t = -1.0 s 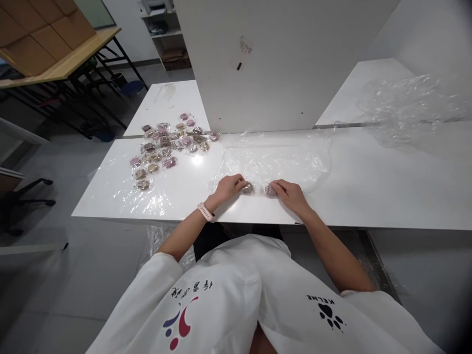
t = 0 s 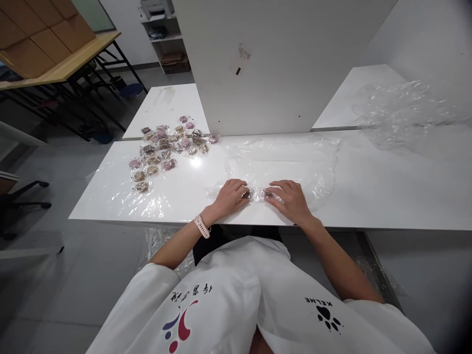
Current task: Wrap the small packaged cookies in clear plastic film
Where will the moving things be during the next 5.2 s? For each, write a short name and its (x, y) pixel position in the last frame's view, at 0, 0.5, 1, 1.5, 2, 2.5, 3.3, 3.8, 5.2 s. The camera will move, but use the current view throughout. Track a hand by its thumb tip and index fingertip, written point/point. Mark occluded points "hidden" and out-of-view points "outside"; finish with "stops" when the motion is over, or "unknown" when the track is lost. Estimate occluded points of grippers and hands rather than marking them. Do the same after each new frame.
clear plastic film sheet: (280, 171) (278, 172) (280, 173) (281, 172) (287, 174) (294, 172) (294, 168) (265, 161) (258, 174)
dark packaged cookie: (246, 195) (247, 194) (248, 188) (250, 177) (249, 180) hidden hidden hidden hidden
pink packaged cookie: (268, 196) (270, 195) (267, 189) (268, 180) (271, 181) (274, 182) (274, 182) hidden (264, 185)
left hand: (247, 195)/(247, 190) (243, 186)/(237, 189) (245, 185)/(245, 185) (212, 167)/(208, 167) (239, 170)/(242, 172) (255, 183)/(260, 173) (264, 188)/(268, 178) (262, 188)/(264, 184) (252, 179)/(252, 177)
right hand: (268, 195)/(266, 189) (272, 188)/(270, 192) (268, 189)/(263, 186) (269, 179)/(261, 173) (257, 188)/(250, 181) (297, 196)/(304, 186) (294, 179)/(297, 181) (262, 182)/(252, 178) (269, 184)/(268, 179)

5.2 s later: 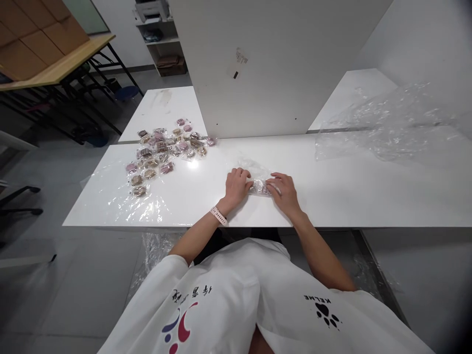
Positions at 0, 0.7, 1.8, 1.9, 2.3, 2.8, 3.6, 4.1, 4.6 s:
clear plastic film sheet: hidden hidden hidden hidden (333, 160) (266, 189) (255, 182) (262, 180) (275, 171)
left hand: (251, 182)/(251, 180) (250, 171)/(246, 166) (241, 164)/(243, 163) (241, 165)/(243, 164) (243, 165)/(245, 164) (244, 181)/(242, 184) (201, 163)/(200, 165) (207, 163)/(203, 166) (198, 151)/(194, 156)
right hand: (268, 186)/(267, 182) (261, 177)/(259, 169) unknown

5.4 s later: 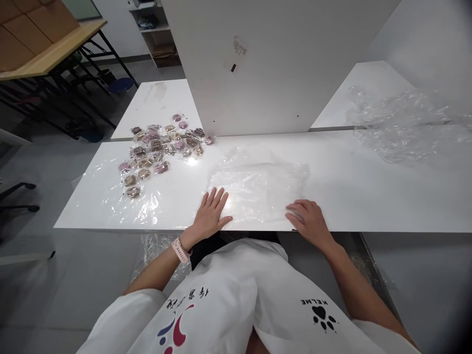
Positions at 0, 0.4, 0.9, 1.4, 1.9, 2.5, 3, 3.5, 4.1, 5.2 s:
clear plastic film sheet: (258, 187) (256, 194) (247, 184) (247, 184) (247, 184) (247, 184) (247, 184) (247, 184) (247, 184) (252, 187)
pink packaged cookie: (179, 145) (179, 145) (179, 145) (179, 145) (181, 154) hidden hidden (245, 186) (260, 197) (260, 197)
beige packaged cookie: (187, 152) (187, 152) hidden hidden hidden hidden hidden hidden (237, 201) (237, 204)
golden packaged cookie: (198, 150) (198, 150) (198, 152) (199, 154) (194, 163) (194, 167) (201, 163) stops
left hand: (231, 218)/(229, 197) (244, 196)/(243, 176) (203, 152)/(195, 145) (202, 152)/(195, 149) (200, 167)/(198, 161) (192, 171)/(197, 165) (180, 160)/(184, 149) (241, 195)/(256, 193) (241, 213)/(247, 196) (186, 227)/(174, 217)
right hand: (297, 210)/(294, 208) (288, 184)/(284, 179) (260, 176)/(259, 167) (292, 181)/(289, 172) (282, 188)/(277, 179) (281, 189)/(277, 180) (282, 188)/(278, 180) (282, 188)/(278, 180) (279, 191)/(276, 183) (273, 233)/(269, 226)

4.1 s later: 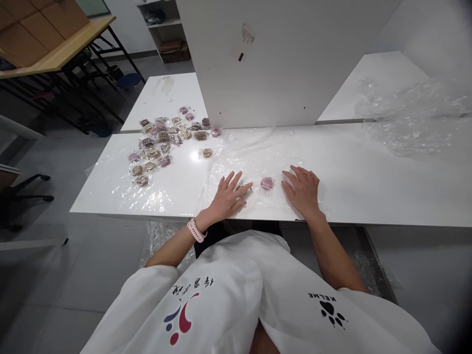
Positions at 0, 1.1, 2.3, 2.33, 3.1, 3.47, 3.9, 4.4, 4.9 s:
clear plastic film sheet: (257, 172) (257, 172) (256, 164) (256, 163) (262, 167) (265, 176) (269, 181) (271, 183) (268, 185)
pink packaged cookie: (267, 183) (267, 183) (267, 183) (267, 183) (267, 192) (267, 202) (267, 202) (271, 206) (267, 207)
beige packaged cookie: (242, 189) (242, 192) (242, 192) (242, 192) (243, 191) (244, 197) (241, 201) (246, 202) (244, 204)
left hand: (246, 201)/(252, 185) (193, 212)/(181, 202) (220, 193)/(224, 185) (223, 196)/(227, 189) (239, 188)/(237, 189) (238, 194)/(231, 190) (237, 197)/(229, 194) (241, 199)/(234, 195) (226, 207)/(225, 198)
right hand: (284, 181)/(281, 173) (277, 221)/(273, 215) (290, 180)/(287, 177) (289, 184)/(285, 180) (271, 186)/(268, 191) (284, 194)/(280, 190) (296, 214)/(300, 196) (278, 211)/(275, 197) (268, 218)/(260, 206)

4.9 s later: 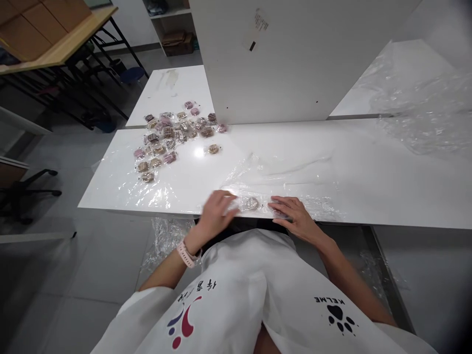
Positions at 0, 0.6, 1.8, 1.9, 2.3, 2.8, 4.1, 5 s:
clear plastic film sheet: (280, 185) (280, 178) (298, 181) (299, 182) (284, 176) (276, 173) (272, 178) (259, 165)
pink packaged cookie: (277, 206) (280, 189) (282, 188) (282, 188) (281, 190) hidden (277, 188) hidden
beige packaged cookie: (252, 204) (255, 189) hidden hidden hidden hidden hidden hidden
left hand: (234, 206)/(232, 197) (242, 182)/(234, 174) (265, 192)/(269, 180) (263, 191)/(270, 182) (266, 195)/(275, 195) (259, 199)/(272, 187) (260, 183)/(255, 185) (254, 157)/(250, 155)
right hand: (276, 218)/(268, 206) (280, 184)/(282, 177) (287, 208)/(281, 207) (304, 207)/(302, 209) (291, 185)/(288, 183) (269, 203)/(263, 194) (280, 187)/(280, 185) (263, 172)/(257, 161)

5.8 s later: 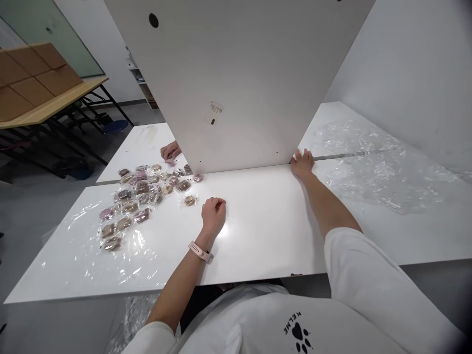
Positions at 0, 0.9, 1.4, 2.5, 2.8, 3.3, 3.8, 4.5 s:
golden packaged cookie: (190, 201) (190, 201) (190, 201) (197, 201) (203, 203) (215, 207) (231, 211) (248, 233)
clear plastic film sheet: (347, 172) (278, 237) (235, 243) (235, 243) (235, 243) (235, 243) (235, 243) (244, 238)
brown packaged cookie: (184, 185) (184, 185) (184, 185) hidden hidden hidden (222, 207) (239, 224)
left hand: (221, 205)/(226, 205) (219, 258)/(218, 253) (189, 235)/(188, 223) (189, 200)/(195, 196) (189, 195)/(189, 185) (195, 190)/(196, 184) (221, 209)/(230, 196) (181, 255)/(181, 257)
right hand: (293, 158)/(297, 151) (243, 298)/(234, 286) (290, 214)/(296, 196) (250, 198)/(249, 187) (250, 198)/(249, 188) (249, 197)/(249, 187) (245, 191)/(245, 180) (272, 255)/(266, 241)

